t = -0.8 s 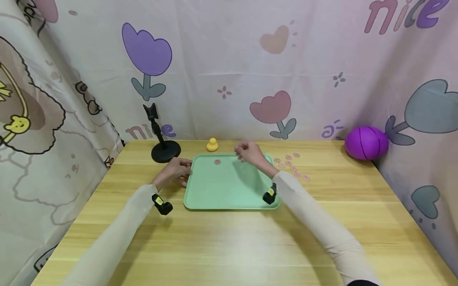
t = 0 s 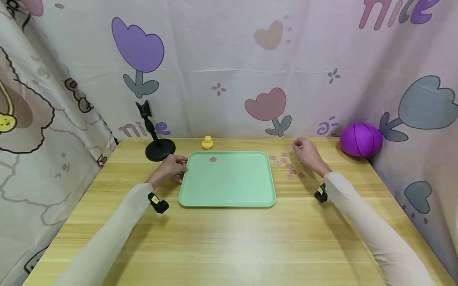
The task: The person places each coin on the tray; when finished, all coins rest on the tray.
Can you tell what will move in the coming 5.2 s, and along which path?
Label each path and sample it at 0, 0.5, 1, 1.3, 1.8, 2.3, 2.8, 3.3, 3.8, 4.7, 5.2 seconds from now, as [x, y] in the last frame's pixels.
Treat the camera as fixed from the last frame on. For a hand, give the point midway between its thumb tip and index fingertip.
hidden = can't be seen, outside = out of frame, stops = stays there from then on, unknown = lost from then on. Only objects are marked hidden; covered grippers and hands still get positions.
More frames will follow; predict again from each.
pink round coin: [292, 153] [291, 153] [291, 152] [286, 148] [257, 149] [227, 154] [213, 165] stops
right hand: [289, 147] [289, 150] [290, 153] [283, 149] [254, 149] [225, 155] [209, 164] stops

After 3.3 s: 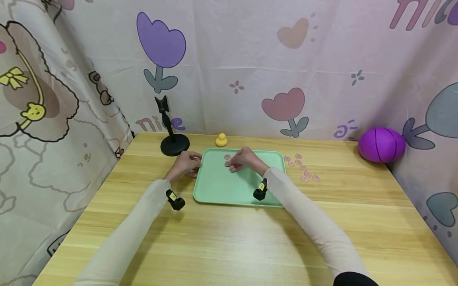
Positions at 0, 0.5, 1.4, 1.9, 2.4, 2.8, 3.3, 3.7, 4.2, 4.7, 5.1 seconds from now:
right hand: [223, 164] [223, 165] [223, 166] [226, 165] [244, 156] [257, 153] [277, 150] [289, 150] [298, 152] stops

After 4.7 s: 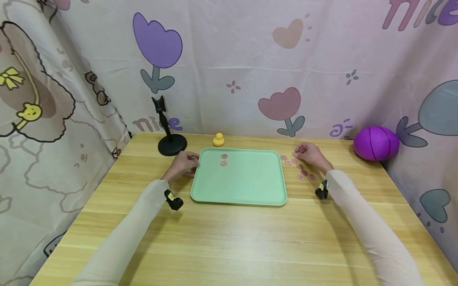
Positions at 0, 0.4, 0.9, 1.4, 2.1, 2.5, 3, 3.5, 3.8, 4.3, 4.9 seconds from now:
pink round coin: [296, 154] [294, 153] [268, 154] [241, 165] [224, 170] stops
right hand: [292, 154] [291, 152] [264, 155] [238, 165] [221, 172] [221, 174] [227, 166] [263, 154] [286, 150] [296, 156] [292, 161]

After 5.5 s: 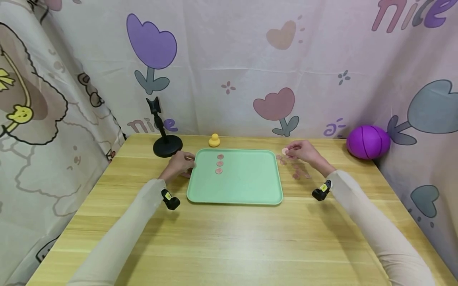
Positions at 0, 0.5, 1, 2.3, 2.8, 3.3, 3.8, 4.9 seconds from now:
pink round coin: [285, 151] [258, 162] [230, 172] [218, 180] stops
pink round coin: [283, 162] [283, 162] [283, 162] [283, 162] [283, 162] [283, 162] [283, 161] [261, 157]
right hand: [283, 152] [255, 163] [227, 174] [218, 177] [249, 154] [273, 149] [275, 156] [256, 155]

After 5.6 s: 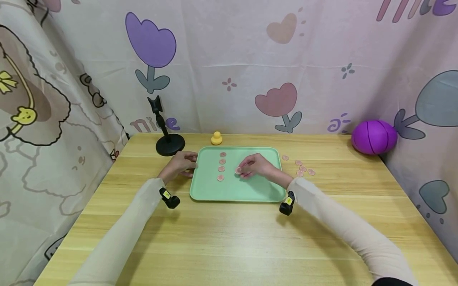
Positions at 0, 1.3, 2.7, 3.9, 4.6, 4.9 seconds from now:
pink round coin: [238, 171] [220, 186] stops
pink round coin: [285, 157] [285, 157] hidden [282, 156] [257, 166] [241, 180]
right hand: [234, 172] [217, 189] [253, 157] [281, 155] [255, 165] [239, 180]

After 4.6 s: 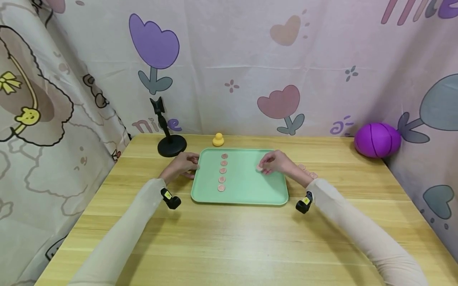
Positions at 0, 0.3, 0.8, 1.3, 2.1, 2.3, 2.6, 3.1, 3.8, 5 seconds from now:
pink round coin: [259, 168] [243, 182] [227, 195] [222, 197] stops
right hand: [257, 167] [241, 182] [223, 195] [220, 200] [226, 190] [232, 184] [244, 173] [275, 155] [297, 162] [255, 152]

